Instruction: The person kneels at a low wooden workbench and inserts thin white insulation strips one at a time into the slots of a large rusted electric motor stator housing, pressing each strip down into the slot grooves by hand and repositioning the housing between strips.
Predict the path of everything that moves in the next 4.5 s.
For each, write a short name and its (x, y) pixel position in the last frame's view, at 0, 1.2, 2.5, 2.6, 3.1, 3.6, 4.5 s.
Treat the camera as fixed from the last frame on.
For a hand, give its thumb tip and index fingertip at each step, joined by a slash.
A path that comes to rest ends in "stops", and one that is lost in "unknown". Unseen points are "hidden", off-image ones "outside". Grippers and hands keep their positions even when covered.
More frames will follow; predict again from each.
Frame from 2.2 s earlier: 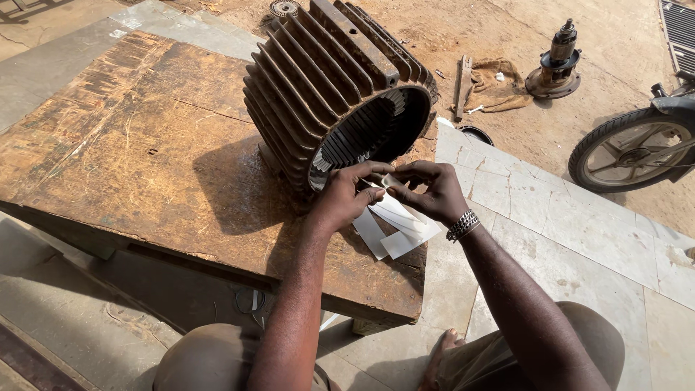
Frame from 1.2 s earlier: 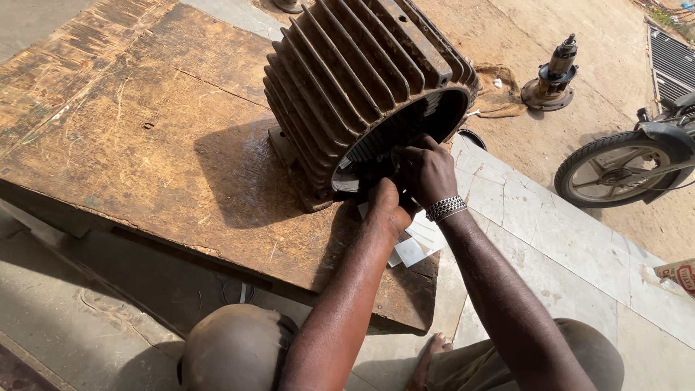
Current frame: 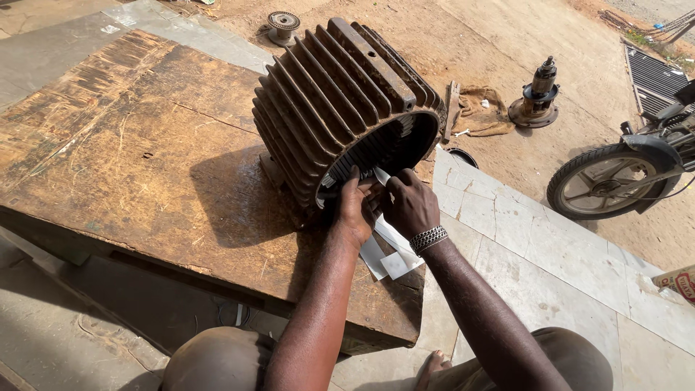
white insulation strip: (398, 233) (398, 233) (398, 233) (392, 220) (389, 197) (399, 217) hidden
left hand: (352, 165)/(384, 174) (356, 172)/(374, 173) (365, 168)/(385, 181) (371, 168)/(385, 187) (382, 182)/(386, 176) (396, 211)/(399, 206) (366, 187)/(391, 189)
right hand: (383, 196)/(392, 189) (388, 207)/(386, 189) (390, 224)/(396, 206) (374, 231)/(388, 204) (388, 213)/(391, 192) (402, 228)/(393, 198) (383, 177)/(386, 167)

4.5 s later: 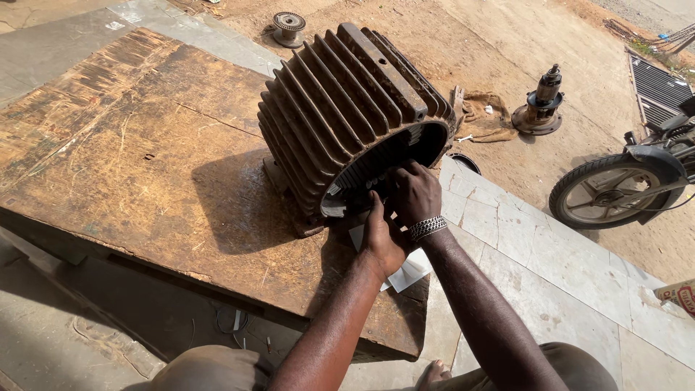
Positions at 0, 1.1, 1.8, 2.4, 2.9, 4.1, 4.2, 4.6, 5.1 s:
white insulation strip: hidden hidden hidden hidden hidden (394, 208) (406, 209) (413, 234) (411, 180)
left hand: (370, 194)/(394, 195) (358, 187)/(392, 187) (353, 187)/(382, 186) (354, 185)/(381, 182) (355, 186)/(378, 190) (368, 180)/(375, 182) (393, 193)/(396, 179) (415, 228)/(418, 225) (396, 195)/(406, 197)
right hand: (387, 183)/(391, 173) (399, 199)/(404, 197) (393, 190)/(397, 182) (390, 188)/(391, 181) (400, 215)/(390, 192) (392, 225)/(391, 200) (411, 223)/(401, 198) (420, 244)/(413, 215) (399, 182)/(409, 172)

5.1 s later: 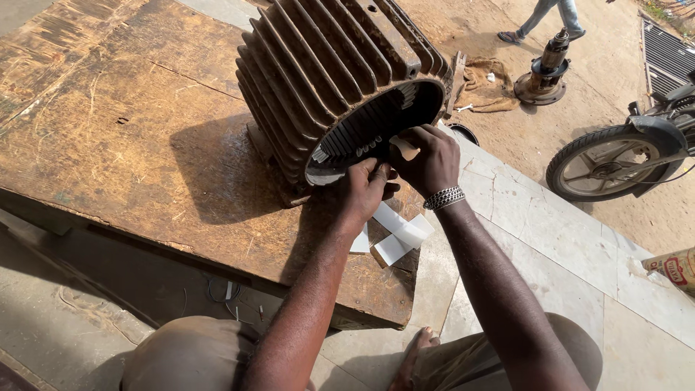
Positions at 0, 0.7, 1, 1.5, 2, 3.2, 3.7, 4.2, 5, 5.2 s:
white insulation strip: (403, 147) hidden hidden hidden hidden (387, 143) (384, 141) hidden hidden hidden
white insulation strip: (395, 224) (395, 224) (395, 224) (395, 224) (395, 224) (395, 224) (395, 224) (385, 207) (430, 197) (421, 150)
left hand: (388, 163)/(399, 166) (349, 150)/(393, 149) (346, 147)/(392, 143) (347, 146)/(381, 143) (352, 147)/(377, 148) (357, 148)/(379, 147) (356, 143)/(373, 140) (353, 150)/(362, 155) (410, 192)/(416, 184) (389, 161)/(387, 144)
right hand: (392, 150)/(402, 139) (390, 144)/(391, 135) (388, 145)/(386, 137) (388, 145)/(388, 137) (388, 155)/(393, 144) (402, 189)/(390, 153) (401, 179)/(393, 149) (371, 210)/(377, 189) (418, 198)/(416, 178) (408, 153)/(411, 139)

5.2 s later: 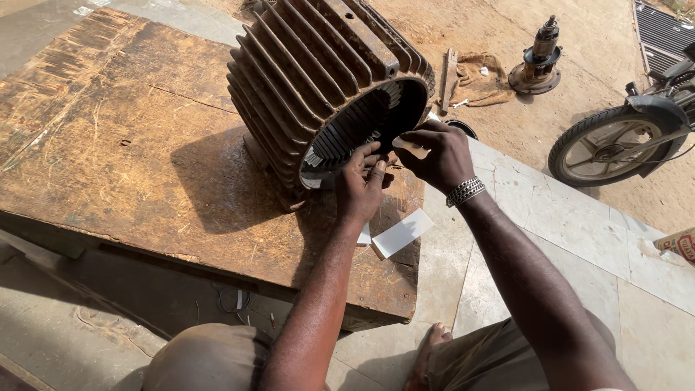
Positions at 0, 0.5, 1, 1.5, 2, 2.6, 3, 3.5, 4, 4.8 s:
white insulation strip: (406, 144) (398, 140) (389, 136) (381, 132) (381, 133) (384, 134) (384, 136) (381, 134) (380, 135) hidden
left hand: (382, 160)/(380, 144) (362, 149)/(401, 147) (355, 141)/(398, 137) (361, 143)/(390, 137) (363, 144)/(385, 146) (366, 147)/(384, 151) (373, 148)/(391, 149) (371, 152)/(386, 149) (367, 151)/(378, 147) (349, 147)/(360, 146)
right hand: (401, 150)/(403, 137) (385, 141)/(387, 135) (390, 138)/(388, 132) (396, 148)/(397, 145) (395, 148)/(391, 135) (401, 153)/(397, 143) (411, 163)/(399, 143) (419, 180)/(398, 144) (418, 178)/(392, 141) (400, 154)/(405, 116)

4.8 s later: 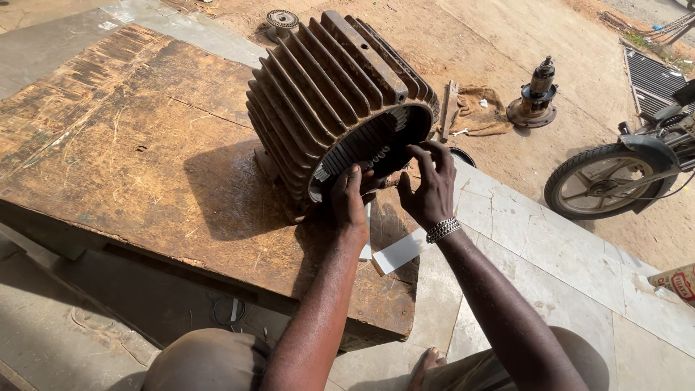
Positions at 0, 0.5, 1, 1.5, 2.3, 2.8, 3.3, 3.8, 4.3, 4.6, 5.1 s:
white insulation strip: (401, 252) (401, 252) (401, 252) (401, 252) (401, 252) (405, 219) (407, 205) (405, 173) hidden hidden hidden
left hand: (354, 167)/(364, 166) (373, 171)/(372, 173) (378, 165)/(374, 155) (346, 113)/(340, 114) (377, 154)/(359, 119) (380, 226)/(393, 213) (392, 204)/(402, 202) (393, 176)/(396, 167) (404, 155)/(444, 149) (411, 157)/(441, 148) (430, 141)/(448, 130)
right hand: (403, 176)/(410, 140) (383, 142)/(431, 102) (384, 143)/(445, 104) (374, 152)/(431, 112) (390, 248)/(380, 199) (393, 231)/(389, 204) (403, 215)/(398, 191) (403, 177)/(409, 161) (408, 154)/(406, 142) (409, 150)/(401, 136) (419, 143)/(420, 131)

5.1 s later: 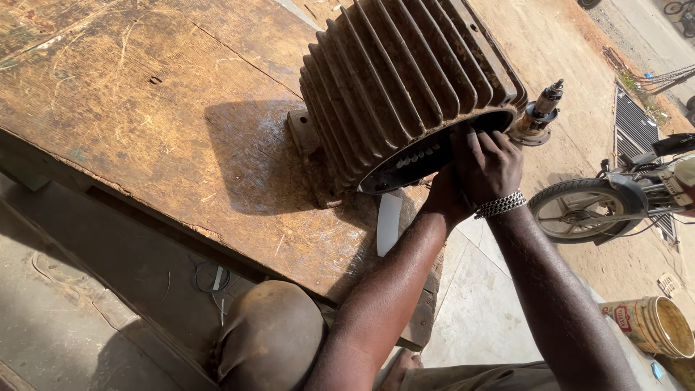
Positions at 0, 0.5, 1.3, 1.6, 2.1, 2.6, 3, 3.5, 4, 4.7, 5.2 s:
white insulation strip: hidden (467, 155) (460, 132) (461, 147) (459, 138) (455, 137) hidden hidden hidden hidden hidden
left hand: (467, 145)/(490, 138) (467, 145)/(476, 135) (443, 150)/(447, 141) (441, 149)/(444, 152) (441, 148)/(440, 147) (452, 159)/(458, 151) (440, 164)/(431, 143) (443, 158)/(432, 137) (419, 103)/(404, 86) (410, 86)/(403, 89) (411, 107)/(409, 84)
right hand: (459, 144)/(464, 132) (462, 170)/(476, 155) (450, 158)/(454, 151) (458, 168)/(464, 160) (467, 154)/(483, 141) (461, 142)/(488, 124) (454, 127)/(484, 134) (460, 128)/(487, 129) (453, 116)/(486, 122) (453, 121)/(486, 124) (444, 116)/(482, 119)

